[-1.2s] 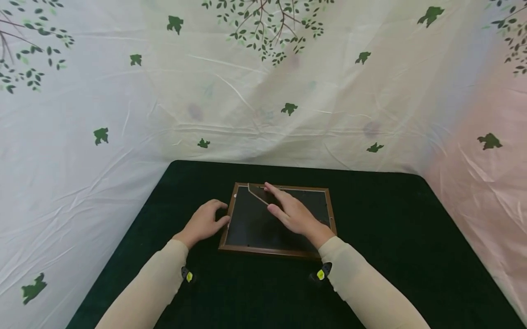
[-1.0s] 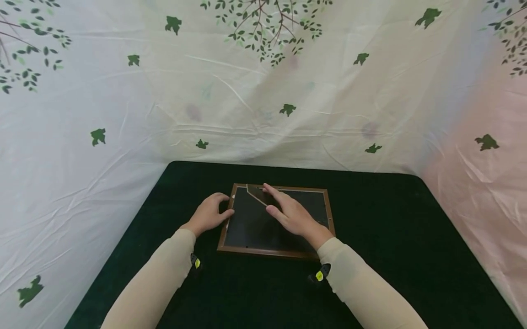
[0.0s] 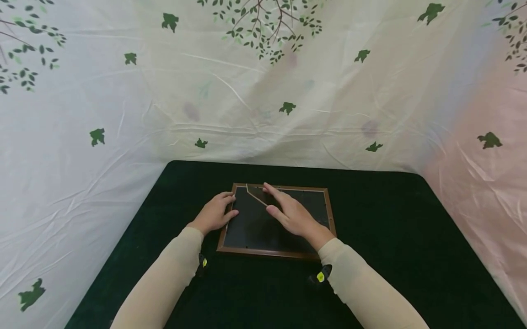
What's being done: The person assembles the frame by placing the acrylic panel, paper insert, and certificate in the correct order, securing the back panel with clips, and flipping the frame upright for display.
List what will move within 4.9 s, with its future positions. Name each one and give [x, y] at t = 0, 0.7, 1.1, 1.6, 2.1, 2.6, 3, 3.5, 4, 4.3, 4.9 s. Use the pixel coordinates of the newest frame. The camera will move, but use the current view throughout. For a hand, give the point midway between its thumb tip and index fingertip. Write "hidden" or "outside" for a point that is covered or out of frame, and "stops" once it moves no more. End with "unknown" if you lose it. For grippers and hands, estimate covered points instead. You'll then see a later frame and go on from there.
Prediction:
left hand: [238, 205] [237, 204] [220, 201] [228, 199] [255, 191] [261, 192] stops
right hand: [266, 196] [267, 196] [257, 207] [248, 228] [261, 224] [315, 208] [315, 209] unknown

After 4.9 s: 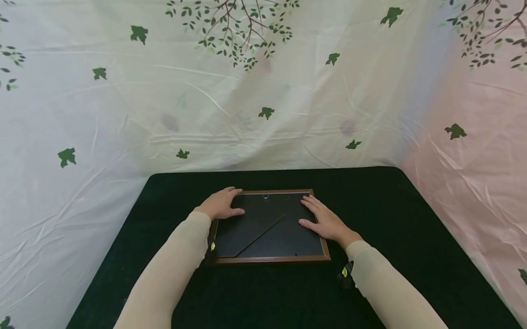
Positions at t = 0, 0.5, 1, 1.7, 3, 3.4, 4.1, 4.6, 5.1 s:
wooden picture frame with black back and stand: [267, 226] [267, 226] [267, 226] [267, 226] [267, 213] [274, 204] stops
left hand: [244, 201] [219, 217] [226, 231] [230, 235] [229, 219] [235, 216] [237, 208] [258, 185] [262, 185]
right hand: [301, 210] [318, 211] [318, 222] unknown

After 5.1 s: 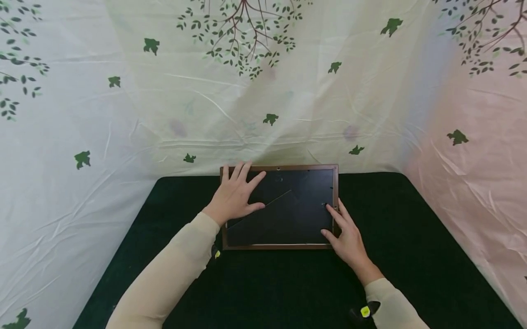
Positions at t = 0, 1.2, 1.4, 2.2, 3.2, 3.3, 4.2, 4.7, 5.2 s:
wooden picture frame with black back and stand: [280, 207] [281, 209] [280, 210] [280, 210] [279, 211] [280, 210] [284, 181] stops
left hand: [266, 188] [265, 182] [265, 183] [264, 189] [263, 224] [263, 224] [269, 202] stops
right hand: [325, 218] [329, 207] [322, 187] [308, 183] [308, 183] [308, 183] [313, 162] [311, 165] [313, 173]

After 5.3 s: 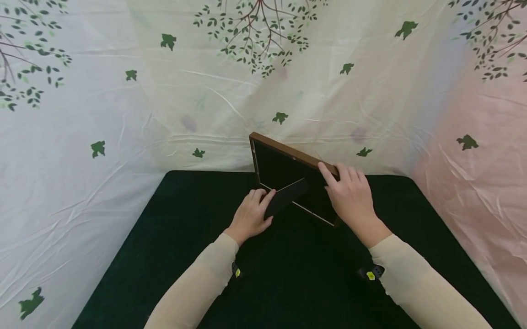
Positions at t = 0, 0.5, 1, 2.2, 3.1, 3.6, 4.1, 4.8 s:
wooden picture frame with black back and stand: [296, 181] [293, 185] [292, 186] [294, 185] [296, 190] stops
left hand: [275, 203] [274, 213] [273, 213] [282, 168] [276, 161] [279, 161] [281, 169] [315, 209]
right hand: [323, 175] [321, 193] [323, 199] [337, 203] [322, 217] [311, 225] [315, 226] [311, 236]

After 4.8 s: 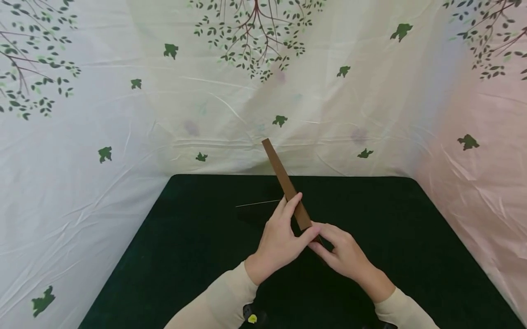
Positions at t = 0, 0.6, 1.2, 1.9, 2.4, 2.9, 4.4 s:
wooden picture frame with black back and stand: [290, 191] [294, 191] [287, 197] [282, 195] [281, 196] [279, 194] [286, 189]
left hand: [310, 209] [300, 208] [271, 194] [250, 182] [241, 184] [255, 215] [253, 179]
right hand: [307, 236] [298, 236] [294, 210] [313, 168] [314, 167] [308, 173] [315, 191]

